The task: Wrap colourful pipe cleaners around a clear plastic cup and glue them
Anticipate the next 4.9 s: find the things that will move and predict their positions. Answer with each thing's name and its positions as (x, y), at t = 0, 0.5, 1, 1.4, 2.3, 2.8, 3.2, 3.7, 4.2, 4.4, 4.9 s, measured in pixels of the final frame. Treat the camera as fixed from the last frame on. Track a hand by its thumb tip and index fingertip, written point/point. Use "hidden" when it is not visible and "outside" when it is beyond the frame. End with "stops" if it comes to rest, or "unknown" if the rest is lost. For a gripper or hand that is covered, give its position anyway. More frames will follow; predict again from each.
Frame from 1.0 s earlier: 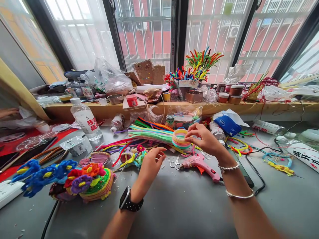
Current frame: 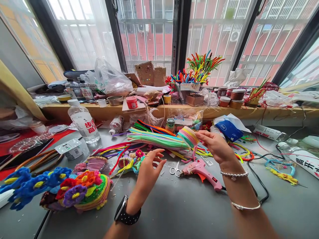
cup wrapped in pastel pipe cleaners: (188, 137) (173, 140) (159, 149) (158, 149) (163, 155) (165, 158) (165, 158) (163, 159) (162, 160) (161, 160) (163, 158)
left hand: (166, 158)/(164, 157) (159, 151)/(158, 146) (158, 152)/(157, 141) (158, 153)/(155, 142) (165, 161)/(162, 143) (172, 173)/(159, 144) (174, 173)/(158, 147) (173, 171)/(154, 149) (170, 171)/(152, 155) (171, 172)/(151, 155) (167, 175)/(155, 144)
right hand: (194, 131)/(192, 132) (181, 139)/(181, 142) (166, 149)/(168, 154) (165, 150)/(167, 155) (173, 162)/(172, 163) (176, 169)/(175, 169) (173, 163)/(171, 165) (172, 163)/(167, 160) (173, 169)/(167, 166) (173, 174)/(166, 167) (191, 139)/(193, 144)

